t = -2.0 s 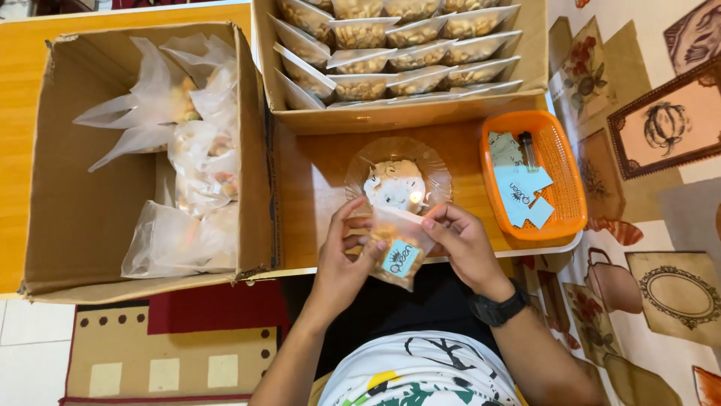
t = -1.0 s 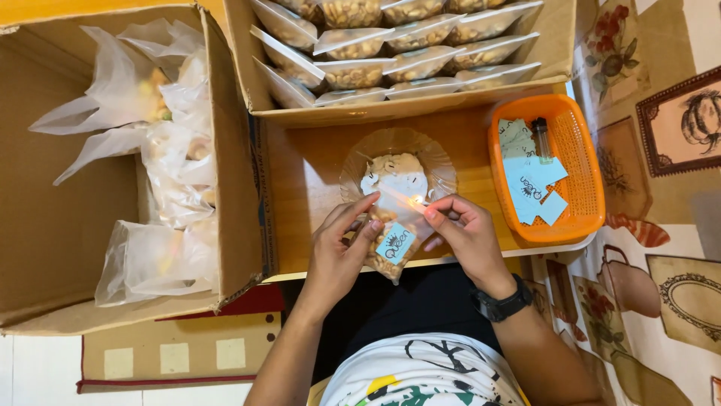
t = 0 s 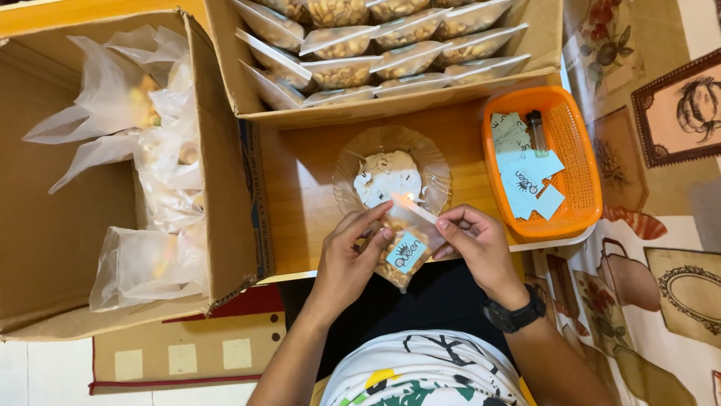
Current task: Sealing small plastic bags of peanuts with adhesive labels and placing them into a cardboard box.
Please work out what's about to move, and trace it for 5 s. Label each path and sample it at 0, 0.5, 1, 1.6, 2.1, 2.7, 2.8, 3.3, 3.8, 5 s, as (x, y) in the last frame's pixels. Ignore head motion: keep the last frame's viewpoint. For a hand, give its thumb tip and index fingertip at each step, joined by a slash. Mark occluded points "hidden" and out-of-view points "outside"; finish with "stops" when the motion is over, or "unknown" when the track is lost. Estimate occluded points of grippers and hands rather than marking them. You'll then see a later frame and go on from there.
small peanut bag with blue Queen label: (404, 245) (411, 248) (425, 275) (397, 325) (390, 323) (384, 324) (386, 325) (385, 290) (417, 273) outside
left hand: (387, 231)/(390, 201) (396, 234)/(398, 205) (419, 267)/(422, 235) (395, 316)/(402, 290) (378, 326)/(381, 320) (359, 331)/(363, 325) (359, 332)/(360, 324) (371, 300)/(356, 317) (460, 328)/(424, 312) unknown
right hand: (441, 221)/(436, 223) (446, 227)/(442, 227) (440, 246)/(436, 236) (391, 323)/(386, 312) (394, 315)/(399, 307) (418, 309)/(416, 304) (420, 305)/(427, 299) (443, 235)/(447, 233) (447, 269)/(475, 280) outside

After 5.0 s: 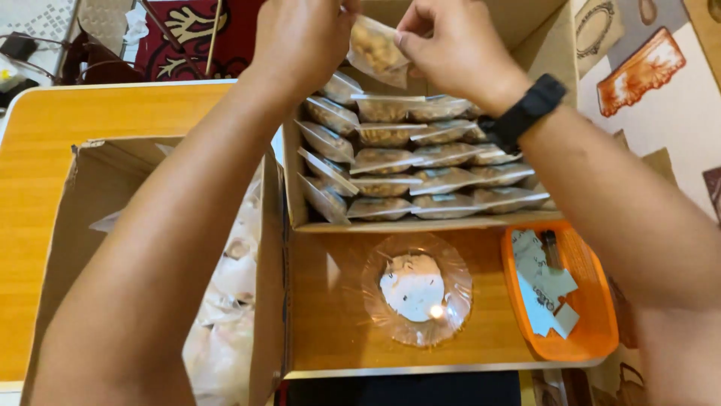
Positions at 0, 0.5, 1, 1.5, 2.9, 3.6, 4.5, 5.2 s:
small peanut bag with blue Queen label: (377, 51) (357, 69) (359, 69) (354, 67) (330, 66) stops
open unlabeled clear bag of peanuts: (148, 217) (148, 217) (148, 217) (148, 217) (148, 217) (168, 203) (189, 198) (154, 267)
right hand: (397, 36)/(400, 46) (374, 74)/(370, 68) (374, 76)/(372, 66) (362, 81)/(360, 62) (350, 123)/(373, 151) outside outside outside

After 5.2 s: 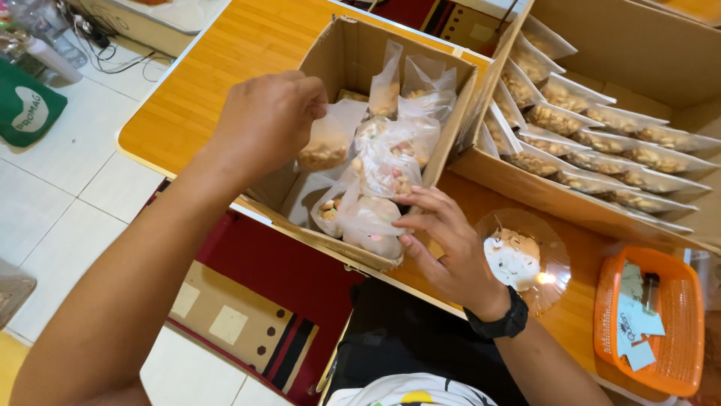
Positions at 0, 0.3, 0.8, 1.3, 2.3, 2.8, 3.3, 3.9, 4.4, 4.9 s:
open unlabeled clear bag of peanuts: (329, 138) (412, 122) (623, 305) (558, 294) (524, 282) (537, 306) (512, 257) (513, 258) (503, 256) (522, 253)
left hand: (301, 107)/(317, 115) (431, 83)/(432, 80) outside (590, 366)/(581, 346) (597, 354)/(588, 330) (582, 366)/(570, 319) (581, 296)/(574, 279) (582, 304)/(562, 248) (581, 333)/(566, 271) (607, 316)/(598, 265)
right hand: (402, 236)/(396, 223) (466, 245)/(483, 194) (584, 363)/(586, 309) (599, 376)/(604, 341) (574, 359)/(548, 329) (578, 353)/(553, 331) (561, 344)/(549, 335) (594, 358)/(553, 361) (561, 344)/(538, 347) (524, 347)/(514, 344)

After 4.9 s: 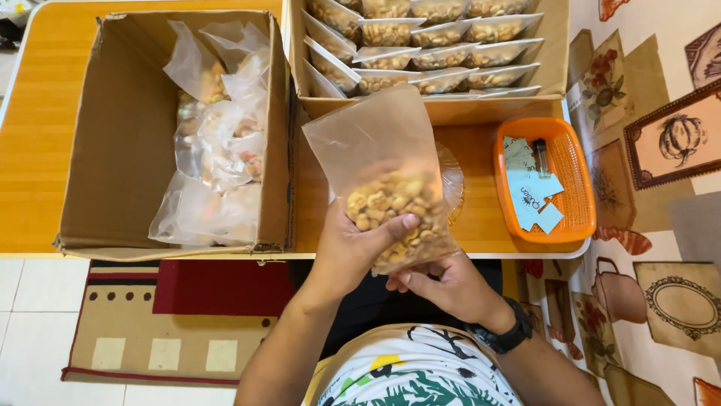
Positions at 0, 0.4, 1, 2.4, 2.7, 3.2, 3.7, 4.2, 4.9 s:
open unlabeled clear bag of peanuts: (385, 184) (398, 179) (402, 196) (438, 220) (415, 241) (404, 270) (439, 232) (421, 243) (436, 251)
left hand: (421, 221)/(408, 174) (434, 217)/(421, 173) (429, 237)/(423, 196) (432, 244)/(434, 245) (375, 223)/(386, 218) (426, 237)/(418, 197) (379, 223)/(399, 188) (419, 288)/(425, 264) (424, 295)/(433, 271)
right hand: (398, 275)/(392, 276) (387, 279)/(383, 276) (416, 274)/(407, 255) (454, 252)/(445, 262) (430, 254)/(423, 256) (417, 283)/(406, 271) (430, 284)/(430, 266) (457, 241)/(481, 193) (452, 247)/(465, 239)

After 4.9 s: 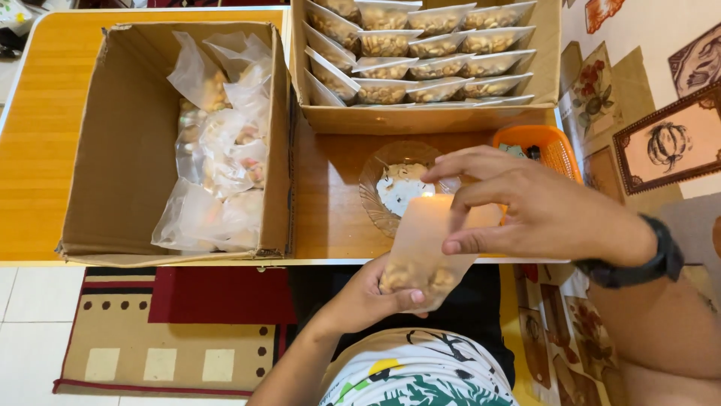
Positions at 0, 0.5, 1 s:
open unlabeled clear bag of peanuts: (434, 253) (436, 269) (452, 266)
left hand: (423, 296)/(431, 273) (418, 299)/(433, 277) (436, 313)/(444, 286)
right hand: (450, 247)/(461, 240) (496, 265)/(467, 236) (524, 173)/(514, 169)

